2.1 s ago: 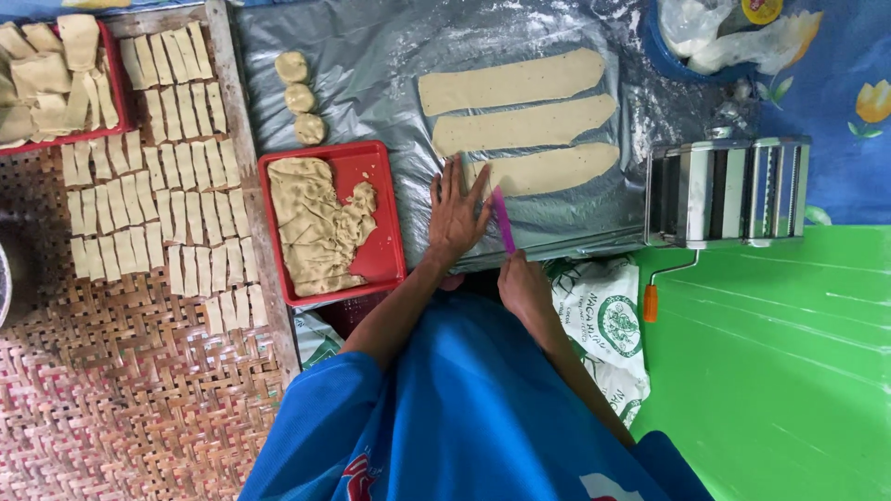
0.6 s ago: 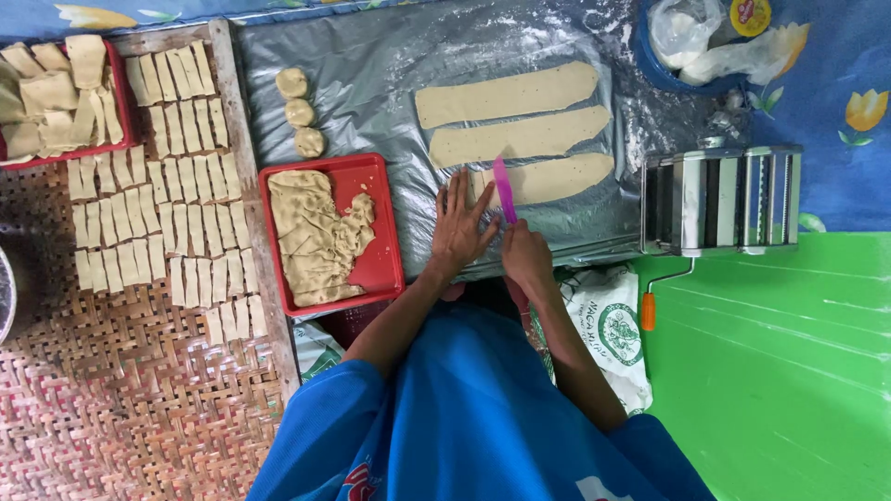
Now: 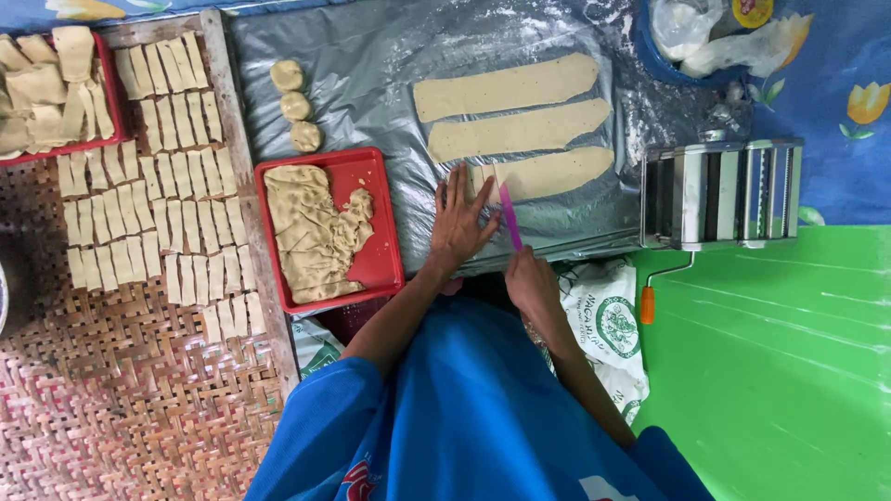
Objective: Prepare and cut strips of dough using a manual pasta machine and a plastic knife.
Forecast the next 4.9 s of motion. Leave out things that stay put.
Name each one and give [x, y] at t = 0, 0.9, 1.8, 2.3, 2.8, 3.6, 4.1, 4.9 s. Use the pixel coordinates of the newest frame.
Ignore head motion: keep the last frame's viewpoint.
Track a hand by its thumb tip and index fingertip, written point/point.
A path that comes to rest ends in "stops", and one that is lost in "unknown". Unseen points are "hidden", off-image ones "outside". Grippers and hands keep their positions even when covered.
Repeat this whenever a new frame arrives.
pink plastic knife: [510, 221] [522, 194] [523, 197] [532, 234] [526, 205] [532, 200] [529, 199] [532, 207]
left hand: [500, 215]/[493, 179] [513, 224]/[514, 187] [523, 230]/[514, 191] [526, 235]/[515, 195] [521, 233]/[518, 198] [533, 236]/[527, 199] stops
right hand: [511, 257]/[518, 253] [530, 224]/[532, 224] [526, 229]/[527, 234] [533, 270]/[535, 275] [527, 240]/[530, 242] [534, 234]/[535, 238] [528, 239]/[534, 236] [530, 244]/[535, 244]

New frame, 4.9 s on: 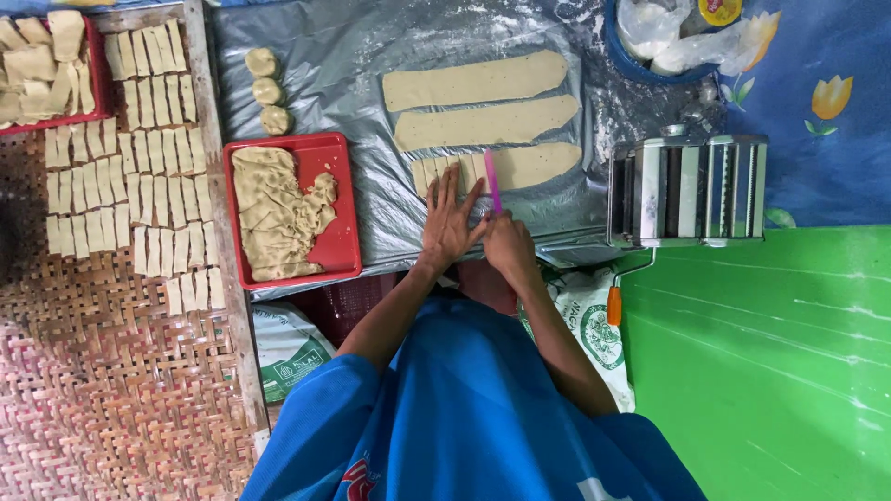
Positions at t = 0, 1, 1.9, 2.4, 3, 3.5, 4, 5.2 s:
left hand: [491, 219]/[484, 181] [498, 220]/[492, 180] [498, 218]/[492, 179] [499, 219]/[491, 179] [500, 218]/[491, 179] [500, 216]/[491, 178] [499, 219]/[491, 180] [503, 207]/[498, 167]
right hand: [489, 223]/[497, 225] [500, 219]/[505, 225] [506, 221]/[509, 228] [498, 220]/[504, 226] [499, 222]/[504, 227] [498, 233]/[504, 237] [499, 228]/[502, 234] [506, 206]/[510, 213]

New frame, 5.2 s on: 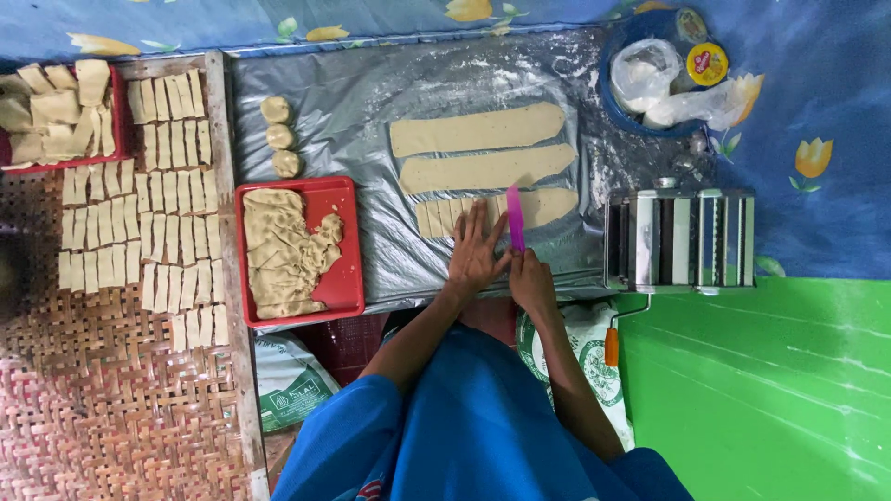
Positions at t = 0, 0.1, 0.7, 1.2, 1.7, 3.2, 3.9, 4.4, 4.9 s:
pink plastic knife: [515, 224] [515, 222] [511, 217] [508, 222] [508, 223] [505, 230] [510, 254] [512, 240] [521, 233]
right hand: [516, 251]/[519, 255] [515, 251]/[517, 256] [514, 248]/[517, 257] [512, 253]/[515, 260] [510, 252]/[514, 261] [502, 262]/[508, 269] [512, 286]/[516, 295] [513, 269]/[518, 280] [523, 263]/[523, 273]

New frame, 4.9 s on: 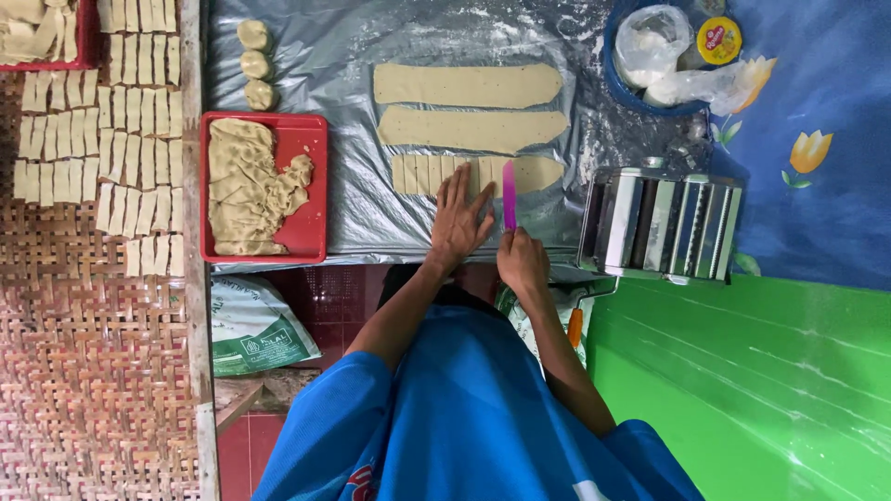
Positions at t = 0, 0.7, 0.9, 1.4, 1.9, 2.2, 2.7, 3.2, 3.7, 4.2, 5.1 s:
pink plastic knife: [510, 199] [503, 187] [500, 192] [497, 188] [498, 206] [498, 226] [508, 195] [508, 187] [507, 187] [506, 187] [522, 206]
left hand: [494, 210]/[496, 186] [493, 210]/[491, 175] [487, 205]/[483, 171] [487, 205]/[482, 173] [487, 205]/[482, 171] [484, 201]/[482, 173] [493, 210]/[500, 176] [494, 211]/[500, 179] [495, 210]/[499, 179] [496, 209]/[498, 179] [503, 222]/[512, 186]
right hand: [508, 230]/[508, 242] [504, 217]/[505, 227] [502, 220]/[503, 232] [499, 215]/[500, 228] [496, 237]/[498, 249] [493, 259]/[496, 269] [510, 224]/[507, 236] [509, 217]/[507, 230] [507, 218]/[509, 226] [503, 216]/[509, 222] [515, 247]/[520, 244]

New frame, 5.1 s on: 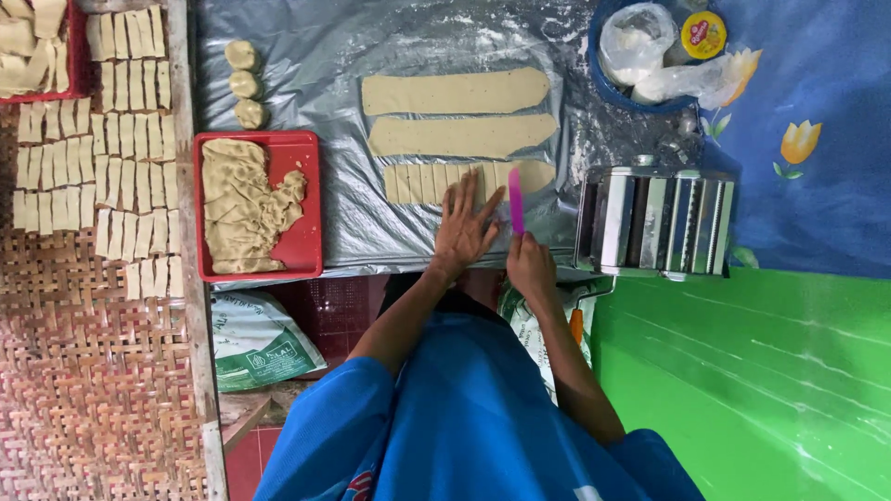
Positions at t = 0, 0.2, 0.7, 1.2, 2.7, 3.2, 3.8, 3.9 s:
pink plastic knife: [517, 206] [516, 190] [511, 188] [511, 189] [525, 187] stops
right hand: [511, 247]/[516, 244] [515, 220]/[516, 231] [511, 218]/[515, 229] [511, 218]/[511, 231] [525, 216]/[528, 228] [524, 217]/[523, 228] [518, 218]/[519, 232] [518, 221]/[520, 236]

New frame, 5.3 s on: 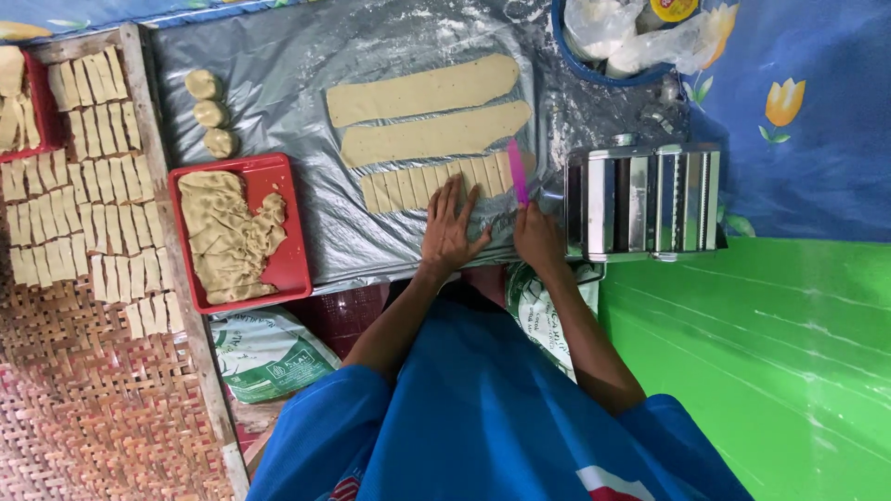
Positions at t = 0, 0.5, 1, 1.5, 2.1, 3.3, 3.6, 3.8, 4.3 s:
pink plastic knife: [518, 177] [516, 183] [528, 224] [559, 273] [540, 273] [365, 239] [372, 233] [367, 223] [354, 150]
small rounded dough end piece: [528, 163] [528, 163] [528, 163] [528, 163] [484, 171] [260, 245] [267, 222] [268, 217] hidden
left hand: [492, 227]/[478, 186] [492, 224]/[477, 184] [477, 215]/[473, 184] [527, 176]/[524, 152] [482, 179]/[478, 180] [263, 244]/[254, 241] [268, 235]/[268, 228] [271, 240]/[275, 231] [277, 244]/[268, 231]
right hand: [518, 208]/[521, 217] [520, 211]/[520, 221] [533, 254]/[530, 266] [552, 308]/[541, 314] [538, 301]/[531, 319] [378, 270]/[385, 267] [379, 272]/[384, 261] [372, 253]/[378, 261] [359, 177]/[376, 184]

